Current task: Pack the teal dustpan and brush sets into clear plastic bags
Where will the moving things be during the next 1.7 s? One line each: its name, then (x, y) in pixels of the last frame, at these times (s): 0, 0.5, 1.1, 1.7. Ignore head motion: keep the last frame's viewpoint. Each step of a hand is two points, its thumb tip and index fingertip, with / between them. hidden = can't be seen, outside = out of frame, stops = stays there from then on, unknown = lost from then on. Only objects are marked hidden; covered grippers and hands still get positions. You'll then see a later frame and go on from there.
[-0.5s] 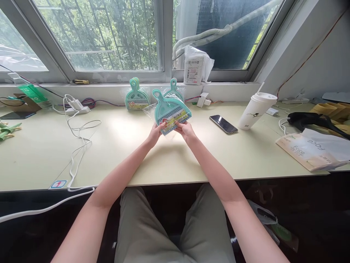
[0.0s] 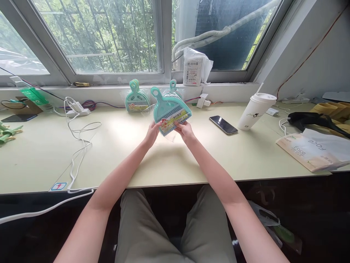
teal dustpan and brush set with clear plastic bag: (171, 113) (158, 116) (165, 123) (167, 123)
left hand: (163, 122)/(165, 117) (152, 123)/(154, 120) (157, 131)/(160, 128) (158, 125)/(162, 127)
right hand: (173, 121)/(176, 119) (179, 124)/(178, 119) stops

